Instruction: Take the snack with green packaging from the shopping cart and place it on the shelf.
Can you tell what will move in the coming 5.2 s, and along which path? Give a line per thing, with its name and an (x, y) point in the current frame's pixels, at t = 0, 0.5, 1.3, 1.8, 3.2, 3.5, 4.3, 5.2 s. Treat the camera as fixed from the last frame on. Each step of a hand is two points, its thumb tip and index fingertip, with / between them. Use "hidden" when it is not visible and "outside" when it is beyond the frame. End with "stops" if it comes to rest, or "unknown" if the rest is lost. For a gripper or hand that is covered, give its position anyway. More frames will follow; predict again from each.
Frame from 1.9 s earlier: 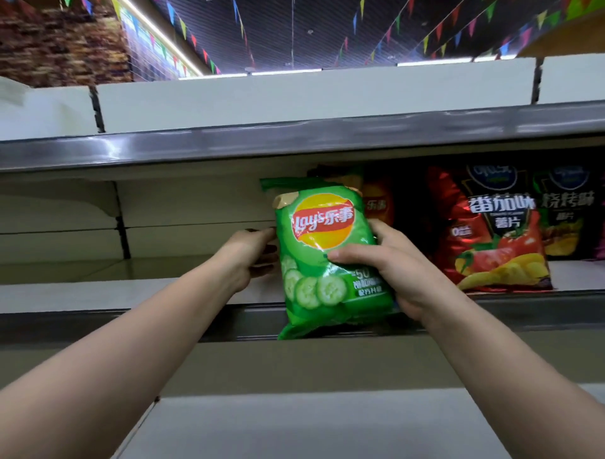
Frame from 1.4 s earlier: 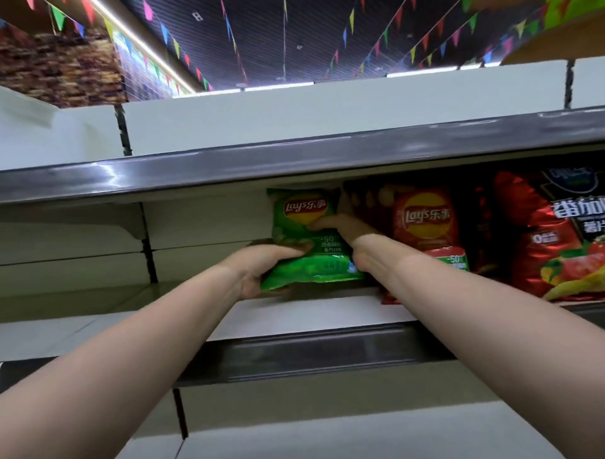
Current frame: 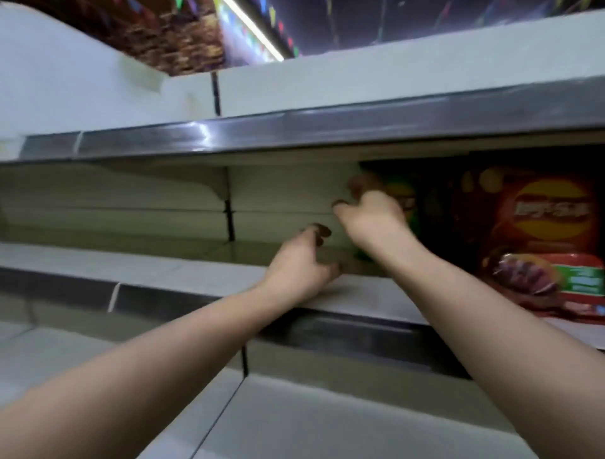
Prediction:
left hand: (343, 262)/(328, 226) (76, 329)/(62, 294) outside outside outside outside outside outside
right hand: (334, 195)/(348, 179) (59, 272)/(56, 254) outside outside outside outside outside outside

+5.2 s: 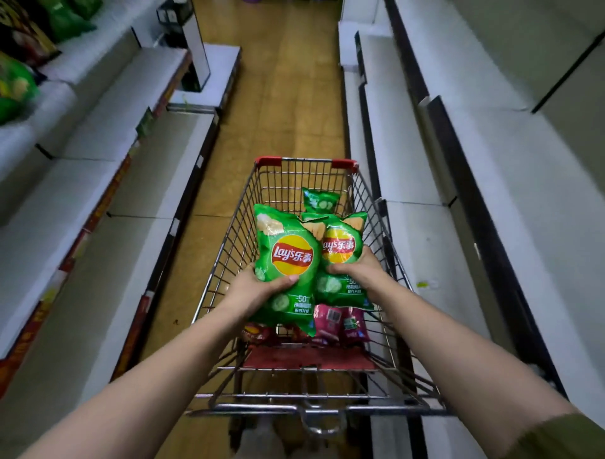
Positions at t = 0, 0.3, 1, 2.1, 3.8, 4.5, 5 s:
green Lay's chip bag: (286, 269) (280, 254) hidden hidden hidden hidden hidden
green Lay's chip bag: (340, 258) (362, 254) hidden hidden hidden hidden hidden
left hand: (298, 279)/(281, 272) (288, 274)/(281, 258) unknown
right hand: (320, 275)/(337, 253) (339, 276)/(364, 249) unknown

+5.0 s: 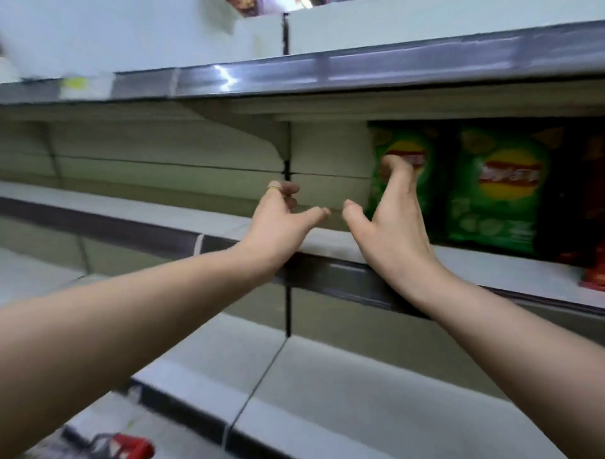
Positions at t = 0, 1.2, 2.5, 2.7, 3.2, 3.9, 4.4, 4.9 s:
left hand: (334, 208)/(300, 189) outside outside outside outside outside outside outside
right hand: (346, 199)/(379, 153) outside outside outside outside outside outside outside

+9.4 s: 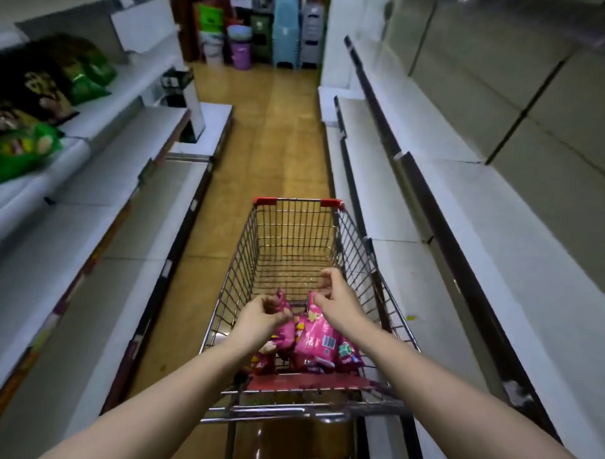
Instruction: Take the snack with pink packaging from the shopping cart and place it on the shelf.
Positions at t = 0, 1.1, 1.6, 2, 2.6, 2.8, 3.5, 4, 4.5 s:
pink Lay's chip bag: (259, 360) (262, 327) (303, 301) (279, 316) (273, 311) (271, 311) (269, 293) (266, 268) (294, 220)
pink Lay's chip bag: (318, 339) (318, 339) (318, 339) (318, 339) (315, 320) (315, 320) (316, 280) (311, 264) (369, 217)
left hand: (289, 314)/(285, 305) (275, 335)/(259, 324) (297, 333)/(275, 301) (290, 326)/(279, 318) (286, 316)/(271, 312) (282, 317)/(271, 312) (288, 308)/(275, 303) (289, 276)/(271, 278) (316, 245)/(304, 230)
right hand: (315, 290)/(318, 270) (271, 339)/(272, 325) (315, 290)/(307, 287) (308, 265)/(306, 273) (294, 321)/(335, 326) (302, 324)/(334, 323) (320, 276)/(314, 278) (323, 246)/(317, 255) (368, 213)/(380, 203)

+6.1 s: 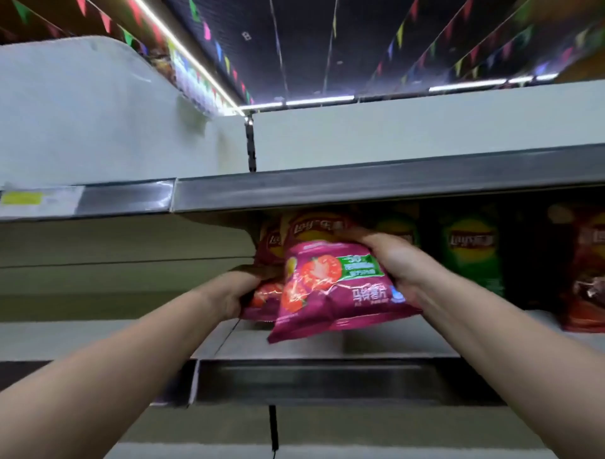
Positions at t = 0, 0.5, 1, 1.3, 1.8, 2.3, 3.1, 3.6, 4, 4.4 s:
pink Lay's chip bag: (336, 276) (304, 264) (299, 262) (298, 262) (298, 263) (274, 286) hidden hidden hidden hidden
right hand: (330, 236)/(332, 250) (300, 239)/(309, 232) (299, 250)/(308, 244) (303, 250)/(314, 242) (315, 245)/(334, 239) (115, 359)/(122, 324) unknown

